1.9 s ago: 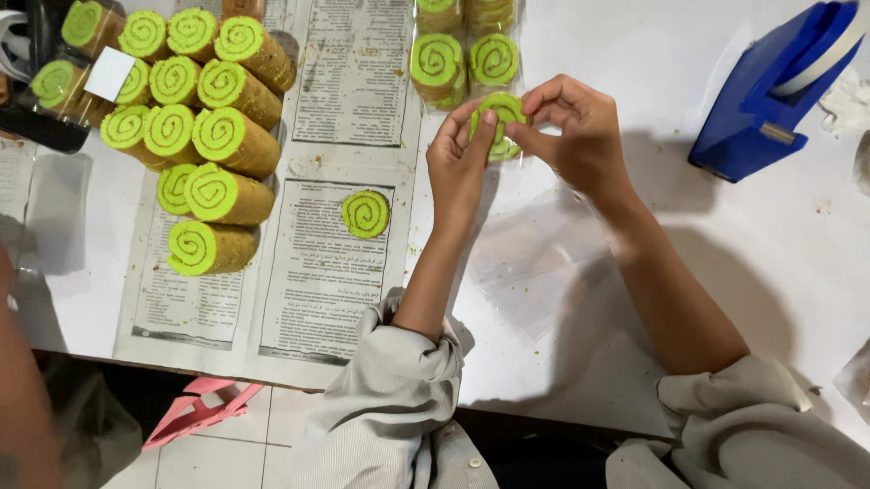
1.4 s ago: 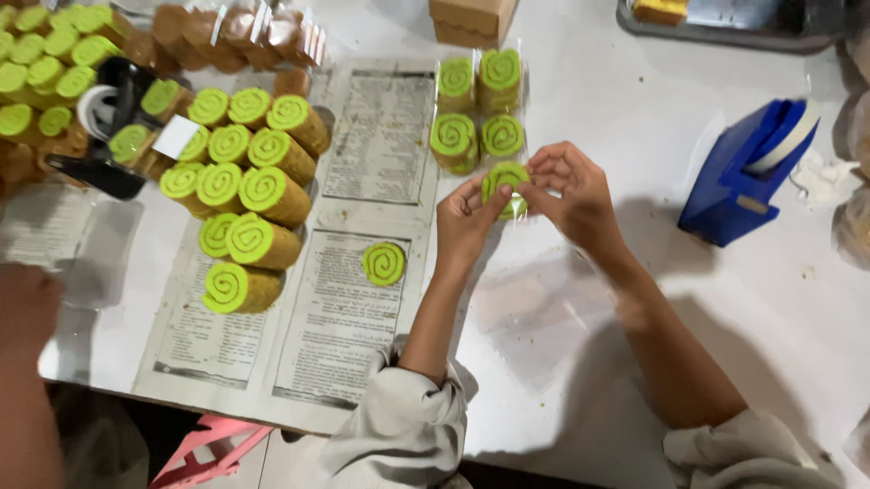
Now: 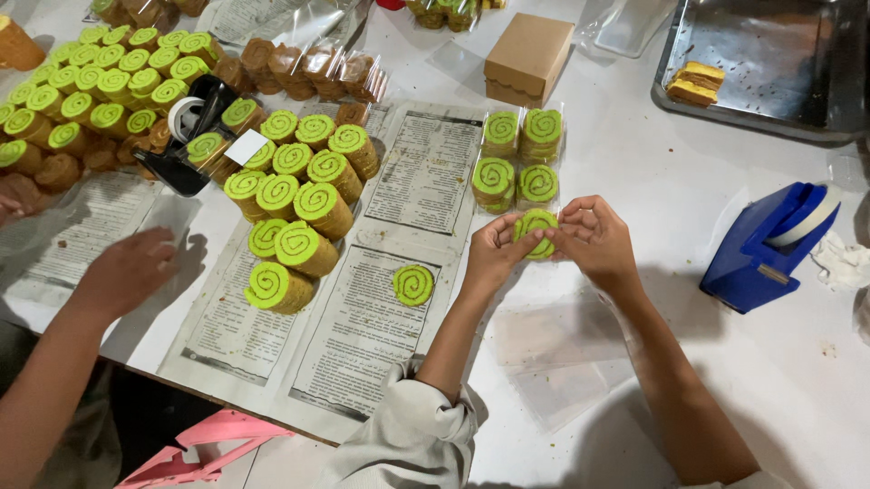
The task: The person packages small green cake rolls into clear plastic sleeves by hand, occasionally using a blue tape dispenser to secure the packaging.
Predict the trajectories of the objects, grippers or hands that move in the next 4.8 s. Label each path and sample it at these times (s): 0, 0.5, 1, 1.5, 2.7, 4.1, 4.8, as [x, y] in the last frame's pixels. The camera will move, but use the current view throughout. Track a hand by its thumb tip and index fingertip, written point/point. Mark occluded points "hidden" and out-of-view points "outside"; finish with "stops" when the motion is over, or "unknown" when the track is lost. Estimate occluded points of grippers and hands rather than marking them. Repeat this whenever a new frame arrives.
right hand: [546, 229]/[565, 212] [548, 227]/[565, 217] [552, 226]/[566, 222] [563, 215]/[572, 209] [552, 228]/[573, 212] [556, 217]/[553, 216] [552, 227]/[567, 213]

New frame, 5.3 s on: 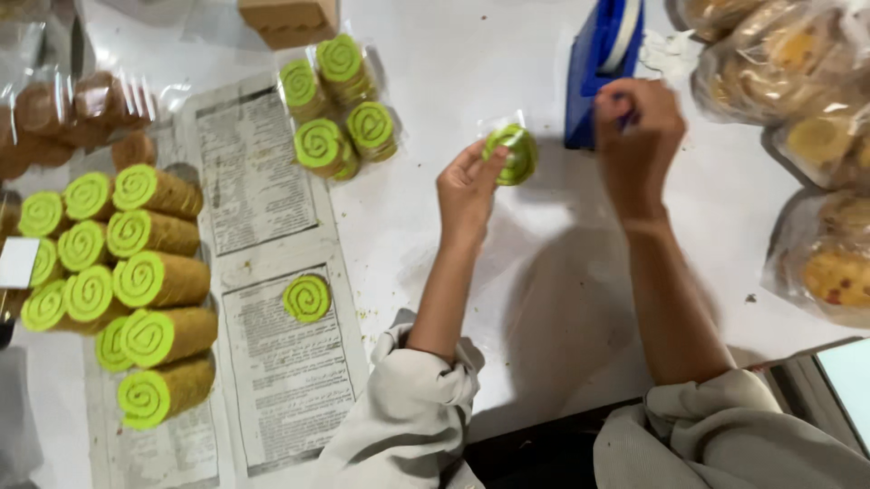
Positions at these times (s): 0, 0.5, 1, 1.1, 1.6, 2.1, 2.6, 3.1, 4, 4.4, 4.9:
green cake roll slice in clear wrapper: [510, 155] [498, 177] [485, 179] [483, 179] [402, 187] [383, 195] [392, 194] [397, 195] [378, 191] [353, 142] [349, 135]
left hand: [504, 150]/[495, 138] [492, 171]/[480, 161] [474, 175]/[469, 167] [472, 176]/[468, 168] [394, 190]/[385, 176] [386, 191]/[373, 178] [397, 191]/[383, 178] [404, 191]/[389, 176] [377, 196]/[369, 181] [357, 198]/[364, 179] [353, 200]/[360, 179]
right hand: [618, 101]/[604, 99] [612, 97]/[609, 104] [611, 128]/[617, 134] [593, 142]/[596, 149] [425, 165]/[430, 162] [390, 189]/[393, 185] [400, 191]/[399, 187] [409, 191]/[404, 186] [398, 201]/[398, 183] [373, 151]/[384, 140] [382, 162]/[391, 133]

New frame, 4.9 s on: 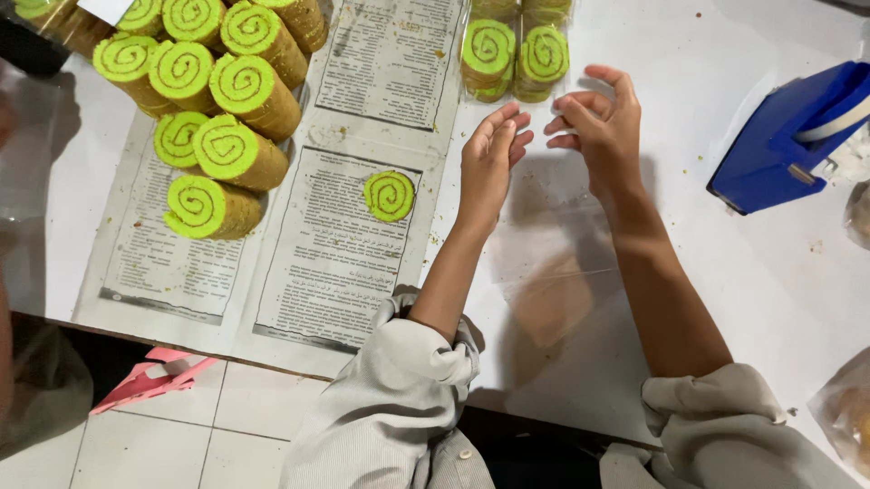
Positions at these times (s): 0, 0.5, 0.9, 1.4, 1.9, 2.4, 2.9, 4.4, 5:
green cake roll slice in clear wrapper: [544, 53] [547, 57] [532, 110] [533, 106] [546, 63] stops
clear plastic sleeve: hidden hidden hidden hidden hidden [539, 244] [543, 236] [542, 233] [520, 184]
left hand: [509, 123]/[517, 105] [505, 121]/[512, 103] [512, 110]/[507, 97] [515, 112]/[506, 95] [481, 107]/[488, 95] [474, 118]/[479, 99] [459, 103]/[481, 84] [440, 100]/[464, 80] [530, 161]/[519, 133]
right hand: [563, 100]/[583, 75] [557, 84]/[553, 69] [543, 132]/[547, 125] [537, 135]/[557, 119] [541, 101]/[558, 66] [546, 232]/[547, 216] [560, 230]/[558, 218] [550, 230]/[551, 215] [529, 178]/[558, 157]

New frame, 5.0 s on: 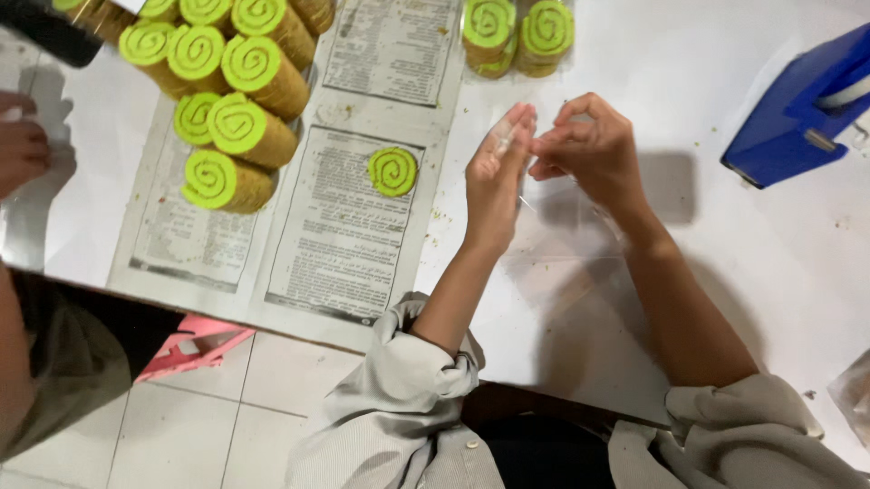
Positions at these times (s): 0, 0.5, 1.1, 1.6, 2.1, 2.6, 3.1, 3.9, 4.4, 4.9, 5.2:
green cake roll slice: [393, 171] [393, 171] [436, 164] [546, 132] [517, 129] [522, 137] [527, 156] [503, 133] [509, 129] [518, 126] [521, 130]
clear plastic sleeve: [519, 156] [290, 184] [318, 159] [450, 119] [495, 128] [517, 131] [531, 144] [508, 127] [514, 122] [521, 123] [524, 127]
left hand: [526, 130]/[520, 105] [267, 195]/[250, 172] [285, 160]/[280, 130] [444, 110]/[452, 89] [465, 111]/[487, 83] [491, 116]/[514, 88] [519, 143]/[523, 121] [492, 123]/[486, 101] [503, 124]/[493, 86] [500, 119]/[503, 83] [528, 146]/[493, 75]
right hand: [530, 151]/[559, 129] [398, 188]/[390, 136] [425, 189]/[424, 150] [549, 148]/[539, 109] [538, 133]/[537, 104] [540, 131]/[566, 85] [546, 121]/[544, 115] [544, 145]/[522, 113] [533, 126]/[538, 122] [539, 119]/[541, 116] [535, 129]/[559, 69]

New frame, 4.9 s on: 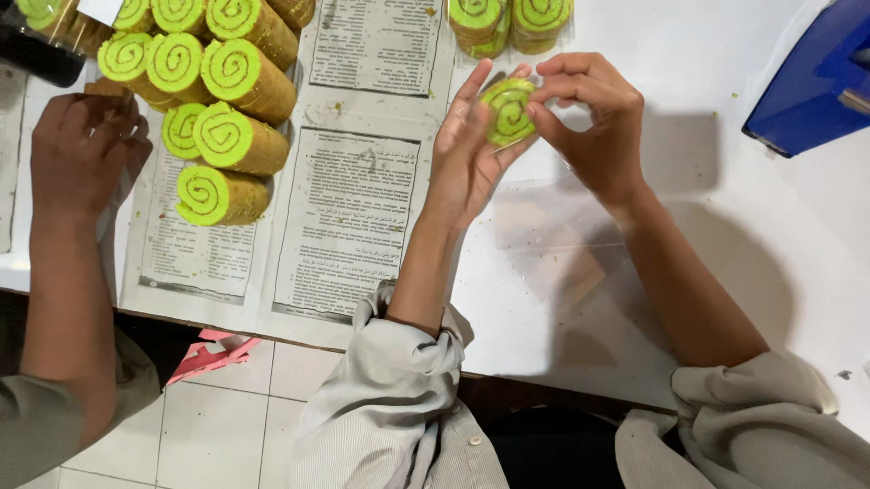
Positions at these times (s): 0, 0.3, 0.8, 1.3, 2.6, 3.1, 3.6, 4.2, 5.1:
green cake roll slice: [508, 111] [512, 116] [531, 91] [510, 93] [516, 111] [515, 111] [510, 117] [522, 112] [720, 112]
clear plastic sleeve: [511, 109] [514, 113] [529, 85] [511, 86] [516, 106] [517, 107] [512, 112] [523, 106] [729, 105]
left hand: [487, 108]/[490, 65] [518, 135]/[479, 57] [517, 126]/[490, 75] [496, 108]/[501, 79] [513, 118]/[511, 87] [513, 121]/[512, 88] [513, 117]/[510, 91] [524, 106]/[529, 92] [736, 107]/[723, 91]
right hand: [531, 103]/[532, 100] [526, 114]/[547, 48] [549, 88]/[565, 68] [540, 84]/[543, 80] [540, 100]/[539, 90] [537, 102]/[547, 95] [530, 111]/[541, 97] [558, 103]/[552, 98] [864, 91]/[858, 92]

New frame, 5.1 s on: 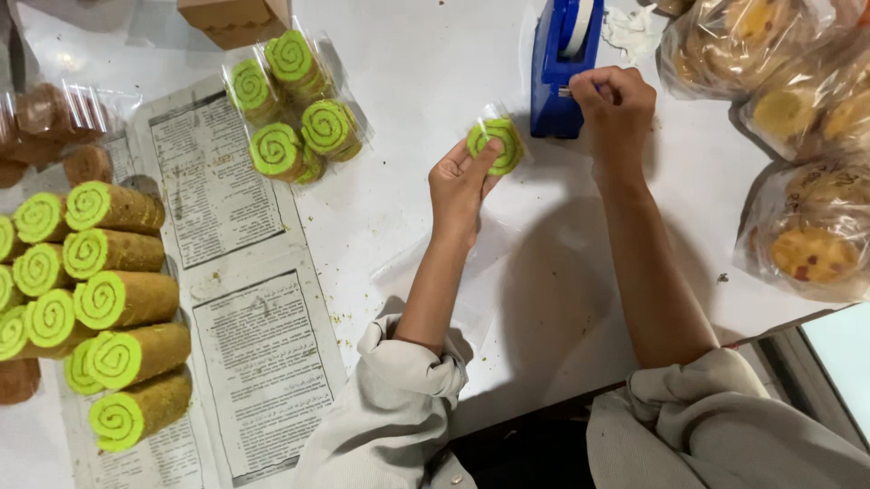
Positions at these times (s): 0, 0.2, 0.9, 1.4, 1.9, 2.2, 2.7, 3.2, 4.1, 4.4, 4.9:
green cake roll slice: [493, 145] [484, 146] [464, 149] [378, 189] [352, 199] [360, 193] [358, 200] [360, 200] [366, 197] stops
clear plastic sleeve: [496, 139] [485, 139] [468, 142] [378, 183] [350, 195] [358, 189] [357, 195] [360, 194] [365, 192] stops
left hand: [495, 142]/[491, 128] [487, 142]/[485, 131] [465, 146]/[464, 132] [378, 183]/[365, 170] [356, 196]/[351, 174] [356, 198]/[355, 172] [361, 194]/[356, 176] [360, 192]/[355, 179] [375, 193]/[362, 177] stops
right hand: [578, 85]/[574, 89] [582, 76]/[582, 93] [576, 113]/[579, 121] [419, 175]/[425, 175] [362, 184]/[361, 182] [371, 182]/[371, 170] [372, 197]/[365, 175] [378, 181]/[371, 174] [393, 190]/[384, 177] [398, 182]/[392, 176] [393, 187]/[380, 173]

